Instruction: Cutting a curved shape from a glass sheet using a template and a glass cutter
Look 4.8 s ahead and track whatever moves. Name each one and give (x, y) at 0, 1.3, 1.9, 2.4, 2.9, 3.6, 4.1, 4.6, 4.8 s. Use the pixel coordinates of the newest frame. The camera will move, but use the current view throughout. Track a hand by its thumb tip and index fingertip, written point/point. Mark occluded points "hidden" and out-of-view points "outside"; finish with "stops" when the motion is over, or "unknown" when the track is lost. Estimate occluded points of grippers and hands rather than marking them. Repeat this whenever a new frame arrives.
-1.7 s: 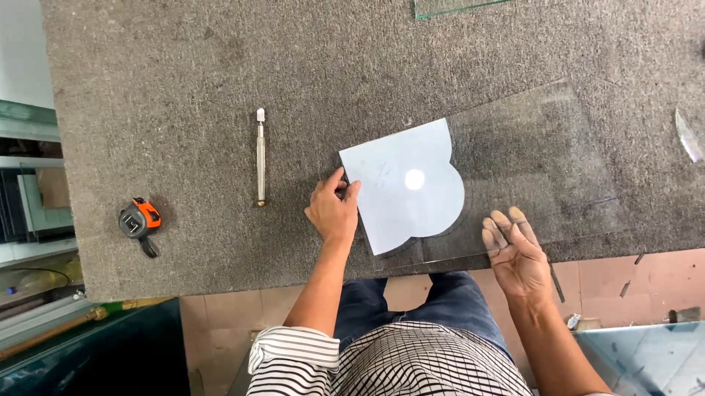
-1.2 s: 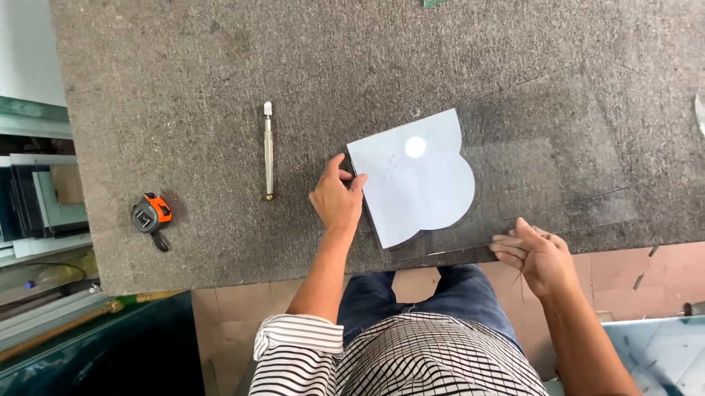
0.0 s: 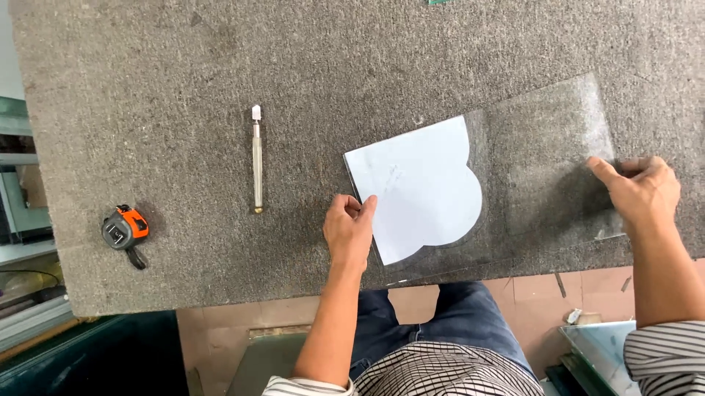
clear glass sheet: (487, 181) (504, 162) (498, 158) (497, 160) (486, 161) stops
left hand: (372, 199)/(361, 211) (372, 196)/(362, 204) (372, 189)/(354, 198) (377, 185)/(351, 202) (382, 196)/(356, 208) (368, 180)/(338, 142) (363, 180)/(349, 148) stops
right hand: (593, 160)/(621, 173) (606, 122)/(631, 141) (596, 119)/(616, 141) (591, 124)/(615, 146) (585, 130)/(621, 146) (584, 138)/(622, 153) (581, 141)/(640, 137) (583, 139)/(625, 142) (583, 139)/(623, 142)

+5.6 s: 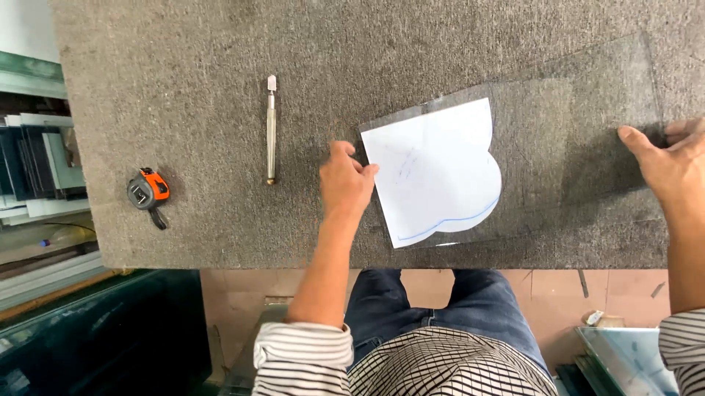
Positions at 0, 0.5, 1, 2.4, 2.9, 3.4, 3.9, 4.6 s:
left hand: (376, 169)/(355, 151) (371, 185)/(375, 183) (373, 177)/(372, 183) (379, 180)/(374, 184) (382, 182)/(375, 197) (386, 184)/(376, 193) stops

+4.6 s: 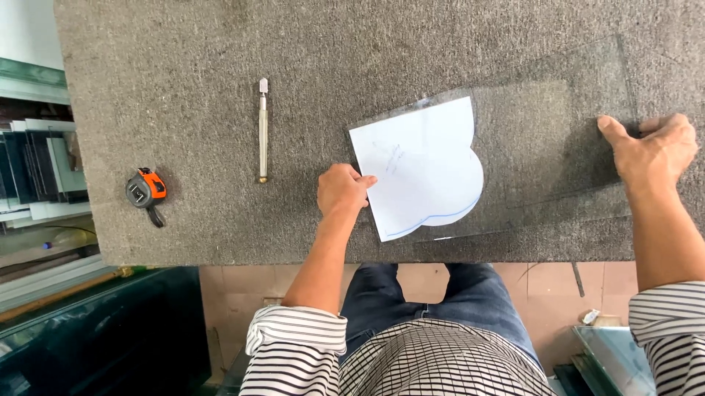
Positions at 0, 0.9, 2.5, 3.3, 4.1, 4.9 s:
brass-tipped glass cutter: (263, 131) (263, 131) (263, 131) (263, 131) (270, 114) (592, 114)
left hand: (374, 179)/(364, 190) (374, 178)/(350, 180) (414, 206)/(377, 178) (386, 231)/(346, 223) (284, 134)/(284, 147) (389, 191)/(379, 139)
right hand: (601, 118)/(644, 132) (602, 116)/(652, 125) outside unknown

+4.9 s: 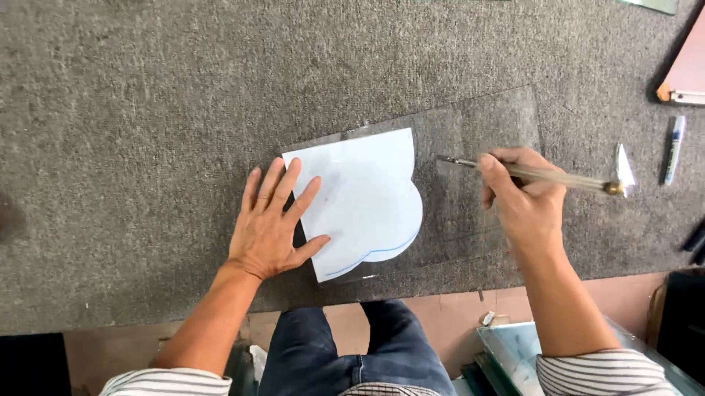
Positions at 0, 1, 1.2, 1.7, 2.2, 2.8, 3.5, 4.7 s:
brass-tipped glass cutter: (531, 174) (486, 150) (484, 150) (481, 150) (476, 156) (475, 155) (477, 170) (481, 203)
right hand: (483, 161)/(482, 168) (456, 134)/(456, 136) (456, 132)/(455, 138) (450, 126)/(459, 141) (449, 130)/(457, 144) (450, 135)/(460, 147) (453, 150)/(462, 164) (456, 183)/(468, 196)

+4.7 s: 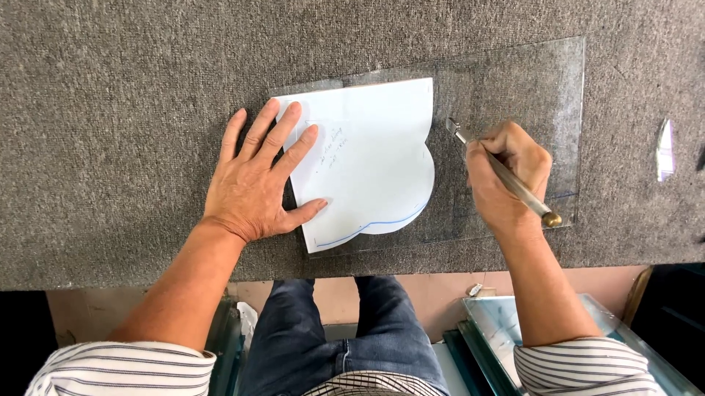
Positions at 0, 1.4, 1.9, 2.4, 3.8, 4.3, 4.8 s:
clear glass sheet: (438, 151) (438, 151) (438, 151) (438, 151) (468, 149) (468, 143) (465, 151)
white scalloped paper template: (359, 163) (359, 163) (359, 163) (359, 163) (377, 156) stops
brass-tipped glass cutter: (503, 173) (494, 227) (486, 254) (473, 300) (605, 173) (608, 174) (439, 307)
left hand: (325, 201)/(316, 129) (325, 203)/(315, 131) (326, 203)/(316, 131) (325, 204)/(315, 131) (399, 153)/(381, 83) (394, 153)/(374, 86) (396, 153)/(375, 84)
right hand: (477, 146)/(492, 164) (473, 202)/(488, 220) (467, 224)/(482, 244) (454, 263)/(468, 287) (604, 147)/(613, 151) (607, 143)/(621, 146) (434, 298)/(435, 306)

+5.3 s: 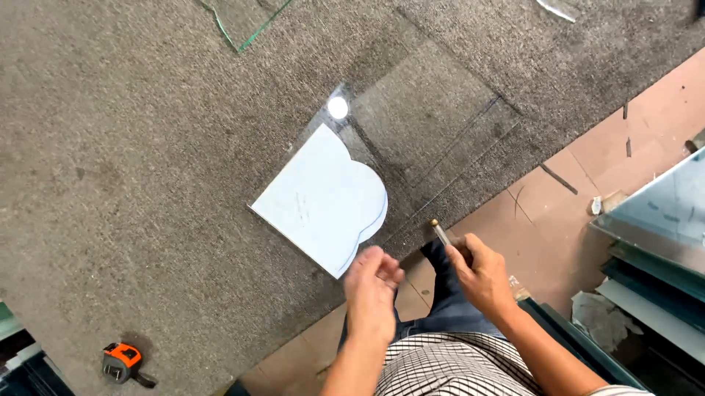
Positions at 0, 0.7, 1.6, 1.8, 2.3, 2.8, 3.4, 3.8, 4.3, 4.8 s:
clear glass sheet: (380, 154) (380, 154) (380, 154) (380, 154) (380, 154) (380, 154) (376, 155) (324, 200) (332, 191) (330, 202)
brass-tipped glass cutter: (455, 253) (459, 263) (435, 235) (431, 237) (435, 233) (438, 238) (454, 245) (457, 241) (509, 243) (474, 171)
left hand: (380, 248)/(377, 248) (361, 249)/(380, 255) (343, 250)/(328, 258) (277, 218)/(241, 231) (274, 212)/(237, 220) (275, 212)/(239, 223) (274, 212)/(236, 224) (273, 216)/(237, 223) (297, 226)/(274, 239) (298, 217)/(292, 235)
right hand: (446, 247)/(454, 254) (450, 258)/(459, 260) (426, 236)/(439, 223) (431, 240)/(440, 186) (434, 242)/(436, 177) (434, 212)/(458, 211) (442, 172)/(455, 207) (440, 176)/(449, 211) (486, 222)/(477, 223) (471, 147)/(476, 153)

